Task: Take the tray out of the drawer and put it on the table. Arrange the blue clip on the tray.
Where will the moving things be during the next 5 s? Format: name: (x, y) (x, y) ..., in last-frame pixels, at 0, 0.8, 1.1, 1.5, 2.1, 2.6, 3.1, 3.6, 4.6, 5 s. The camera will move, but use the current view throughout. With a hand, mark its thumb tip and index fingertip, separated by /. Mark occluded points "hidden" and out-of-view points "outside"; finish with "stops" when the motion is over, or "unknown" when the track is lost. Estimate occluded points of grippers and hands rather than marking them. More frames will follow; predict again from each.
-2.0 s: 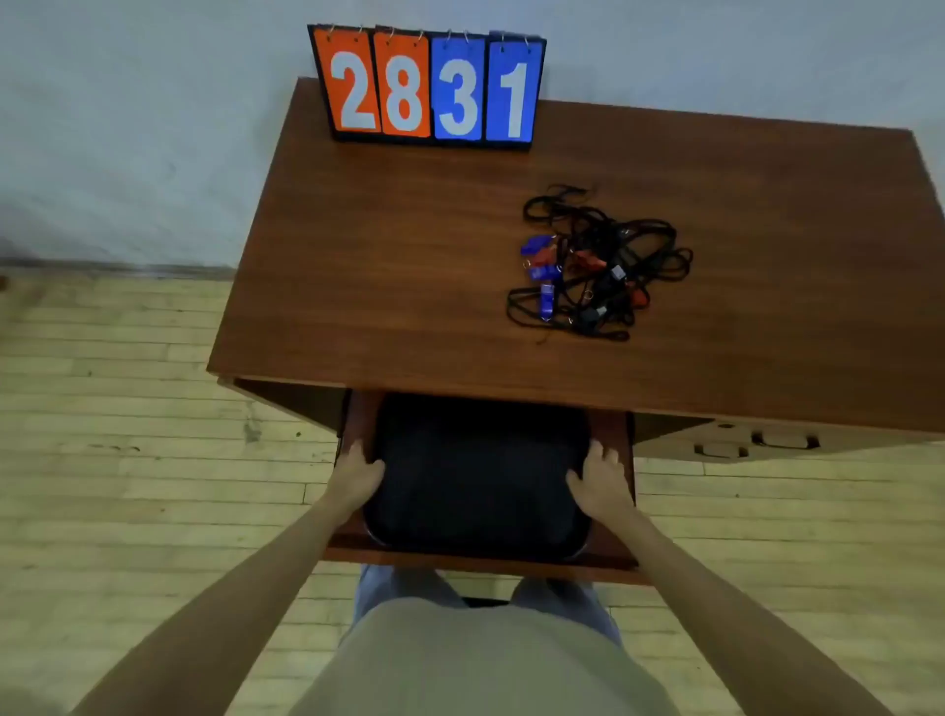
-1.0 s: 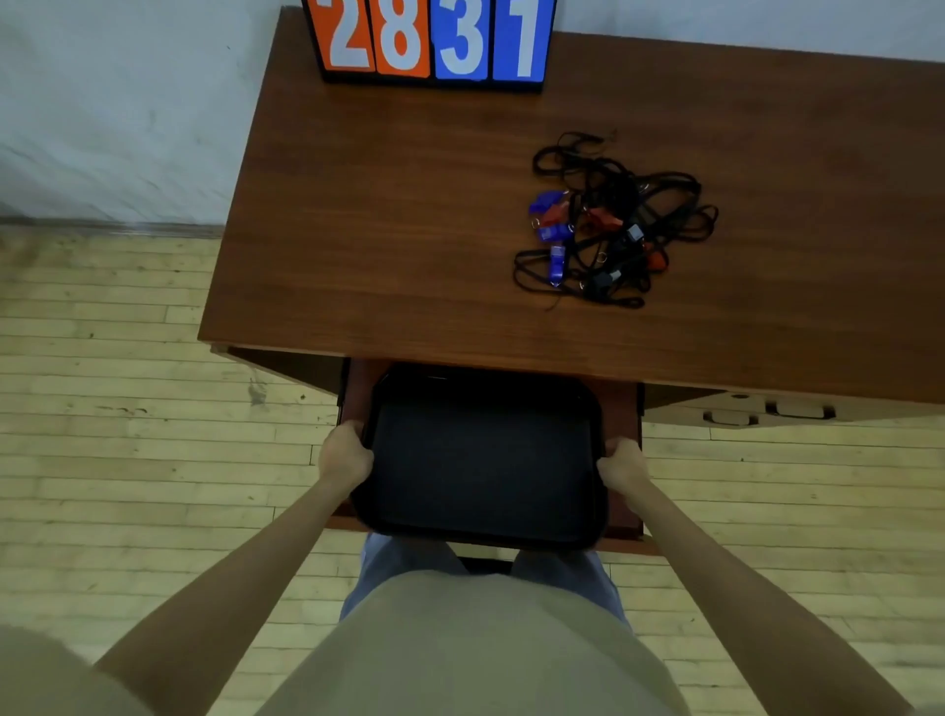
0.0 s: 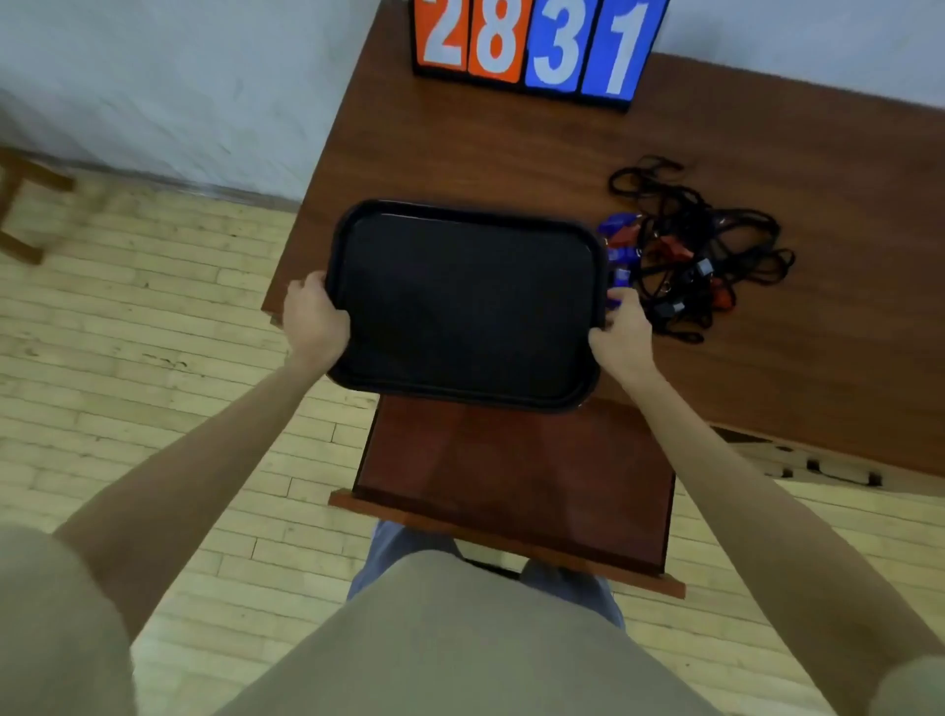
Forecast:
black plastic tray: (465, 304) (470, 225) (480, 235) (472, 235) stops
blue whistle-shaped clip: (619, 285) (619, 285) (595, 253) (618, 294) (656, 279) (664, 276) (609, 258) (489, 218) (441, 206) (437, 198)
blue whistle-shaped clip: (617, 223) (617, 223) (617, 223) (617, 223) (617, 223) (621, 223) (526, 199) (419, 202) (409, 190) (410, 184)
left hand: (326, 314)/(328, 283) (354, 211)/(366, 211) (371, 203)/(367, 176) (481, 250)/(478, 217) (592, 233)/(599, 215) (612, 227)/(624, 209) (514, 208)/(518, 182) (408, 189)/(433, 193) (390, 200)/(420, 172) (386, 194)/(419, 165)
right hand: (592, 330)/(605, 298) (583, 253)/(582, 223) (592, 253)/(592, 229) (610, 275)/(620, 271) (654, 266)/(676, 244) (666, 265)/(687, 245) (609, 252)/(623, 232) (486, 211)/(492, 195) (439, 195)/(443, 177) (450, 210)/(432, 184)

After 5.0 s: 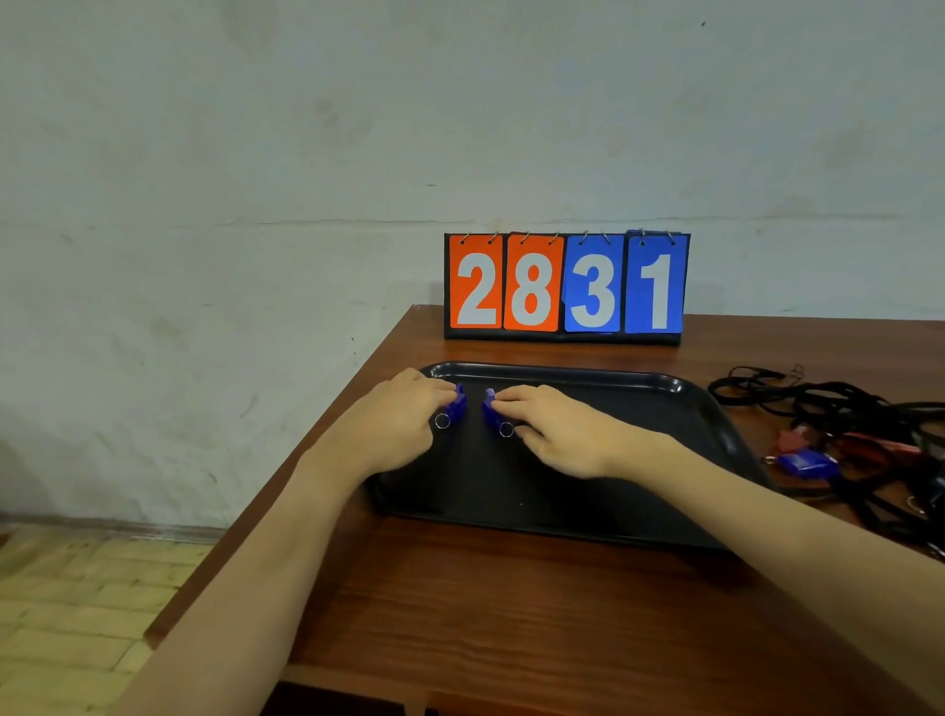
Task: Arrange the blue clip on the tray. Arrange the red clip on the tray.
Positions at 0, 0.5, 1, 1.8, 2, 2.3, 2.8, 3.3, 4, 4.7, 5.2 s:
blue whistle-shaped clip: (496, 412) (471, 393) (469, 385) stops
blue whistle-shaped clip: (453, 406) (448, 393) (450, 385) stops
blue whistle-shaped clip: (808, 464) (808, 464) (808, 464) (808, 464) (808, 464) (808, 464) (811, 465) (778, 439) (553, 443) (517, 436) (508, 419)
red whistle-shaped clip: (794, 441) (794, 441) (794, 441) (794, 441) (794, 441) (794, 441) (794, 441) (794, 441) (767, 412) (592, 429) (571, 427)
left hand: (420, 420)/(464, 385) (417, 417)/(455, 374) (418, 413)/(455, 364) (449, 384)/(471, 344) (532, 387)/(553, 352) (698, 402)/(706, 378) (822, 472)/(767, 443) (777, 437)/(770, 416) (549, 422)/(551, 421) (505, 425)/(526, 405) (493, 424)/(523, 396)
right hand: (516, 428)/(485, 402) (483, 414)/(466, 392) (480, 406)/(465, 383) (632, 410)/(620, 362) (807, 386)/(793, 344) (835, 436)/(809, 437) (859, 422)/(798, 402) (853, 397)/(832, 387) (783, 430)/(763, 432) (597, 445)/(591, 433) (598, 434)/(562, 408)

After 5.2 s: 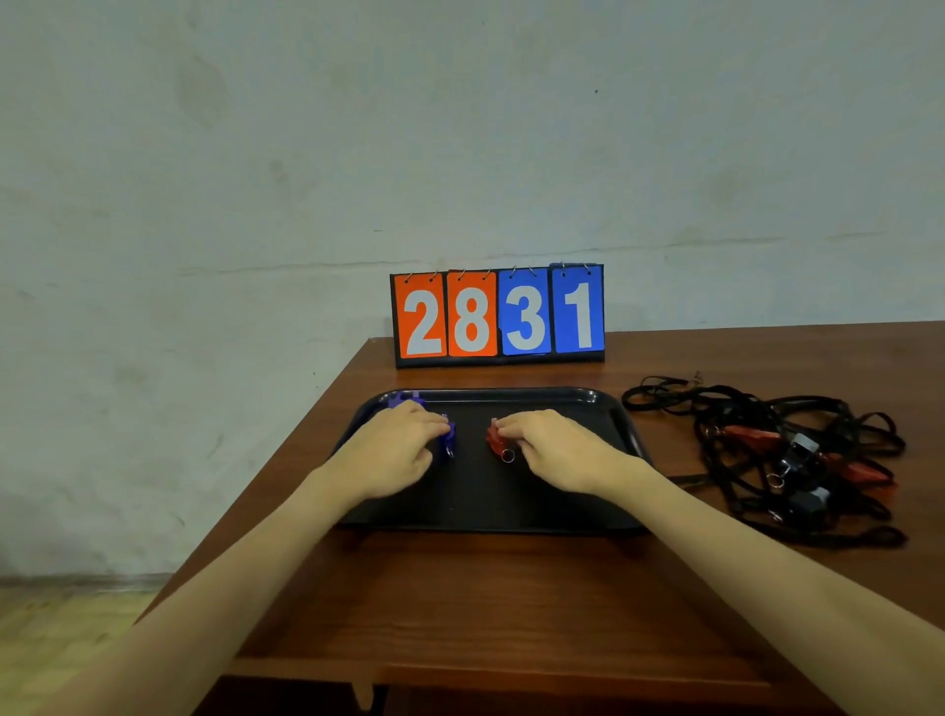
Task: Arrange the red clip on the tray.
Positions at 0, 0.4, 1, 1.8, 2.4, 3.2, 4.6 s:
blue whistle-shaped clip: (446, 437) (438, 418) (437, 411) (434, 410) stops
red whistle-shaped clip: (499, 440) (478, 426) (464, 416) (450, 410) stops
red whistle-shaped clip: (752, 437) (752, 437) (752, 437) (752, 437) (752, 437) (749, 437) (622, 389)
red whistle-shaped clip: (862, 472) (862, 472) (862, 472) (862, 472) (862, 472) hidden (779, 395)
left hand: (431, 442)/(457, 416) (415, 429)/(445, 396) (416, 432)/(448, 401) (404, 431)/(439, 398) (422, 418)/(440, 387) (743, 427)/(752, 415) (631, 391)/(633, 384)
right hand: (520, 444)/(492, 424) (492, 438)/(472, 418) (487, 429)/(460, 407) (470, 425)/(447, 404) (559, 436)/(538, 397) (835, 431)/(814, 423) (774, 402)/(770, 374)

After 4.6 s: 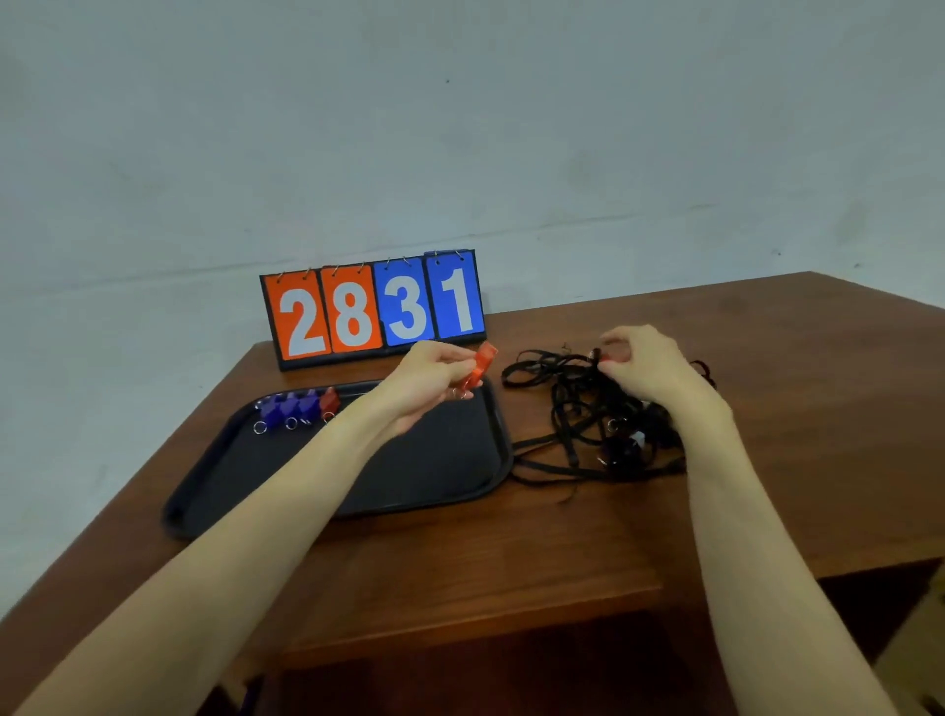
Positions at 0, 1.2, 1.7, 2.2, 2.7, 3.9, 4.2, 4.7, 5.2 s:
red whistle-shaped clip: (478, 366) (353, 423) (354, 429) (356, 407) (350, 402) stops
red whistle-shaped clip: (604, 356) (420, 417) (410, 424) (390, 416) (369, 404) (362, 401) stops
black clip with gray tip: (629, 446) (629, 446) (629, 446) (629, 446) (629, 446) (629, 446) (629, 446) (638, 444) (648, 443)
left hand: (475, 367)/(483, 360) (367, 421)/(355, 408) (333, 434)/(362, 407) (336, 421)/(360, 399) (330, 418)/(355, 392) (326, 417)/(351, 384) (317, 394)/(328, 358) (389, 407)/(401, 373) (534, 416)/(554, 387)
right hand: (601, 362)/(601, 337) (421, 427)/(406, 421) (424, 407)/(403, 397) (398, 427)/(385, 411) (377, 416)/(365, 402) (372, 412)/(358, 392) (391, 404)/(377, 376) (549, 396)/(538, 366) (646, 451)/(620, 436)

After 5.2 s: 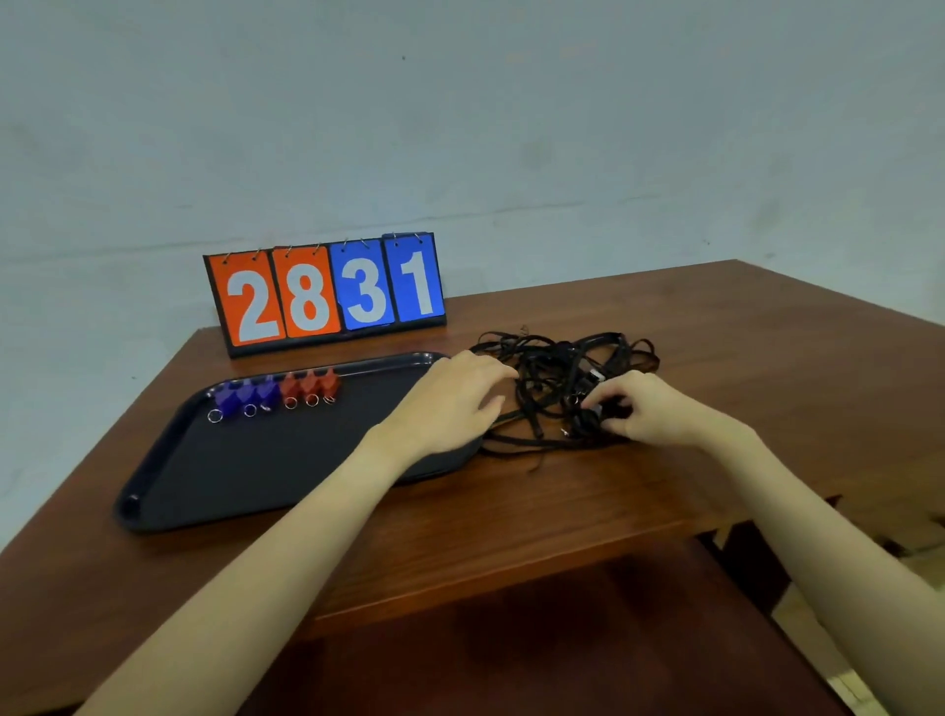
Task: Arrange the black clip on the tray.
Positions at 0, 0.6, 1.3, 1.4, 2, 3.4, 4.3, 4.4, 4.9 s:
black clip with gray tip: (589, 384) (589, 384) (589, 384) (589, 384) (473, 350) (351, 401) (363, 389) (361, 385) (358, 381)
black clip with gray tip: (605, 413) (604, 409) (586, 334) (578, 333) (583, 364) (390, 352) (392, 359) (390, 360) (377, 378)
left hand: (504, 392)/(520, 364) (544, 391)/(558, 371) (568, 374)/(557, 347) (562, 369)/(555, 350) (473, 367)/(468, 357) (350, 401)/(335, 393) (339, 409)/(370, 375) (338, 405)/(367, 370) (331, 405)/(358, 364)
right hand: (604, 421)/(580, 408) (598, 416)/(597, 417) (577, 334)/(569, 333) (568, 334)/(563, 329) (576, 363)/(590, 375) (388, 354)/(383, 332) (398, 372)/(394, 349) (395, 376)/(392, 351) (371, 386)/(387, 387)

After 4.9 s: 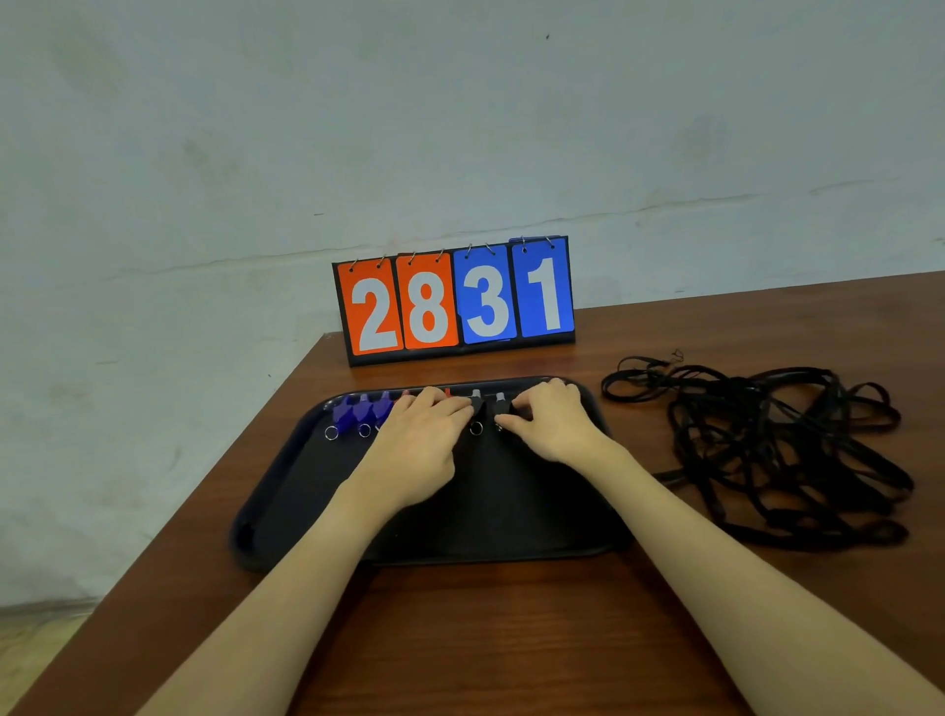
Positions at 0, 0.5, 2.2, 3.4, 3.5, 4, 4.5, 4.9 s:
black whistle-shaped clip: hidden hidden hidden (751, 391) (763, 356) (625, 353) (528, 384) (516, 397)
left hand: (448, 437)/(479, 390) (447, 441)/(480, 389) (560, 431)/(584, 387) (653, 439)/(674, 412) (654, 423)/(667, 392) (599, 360)/(597, 354) (500, 360)/(500, 355) (476, 366)/(471, 343)
right hand: (492, 416)/(509, 417) (502, 437)/(491, 407) (723, 392)/(692, 391) (747, 397)/(754, 381) (752, 365)/(760, 346) (613, 373)/(624, 340) (535, 385)/(538, 371) (511, 403)/(523, 390)

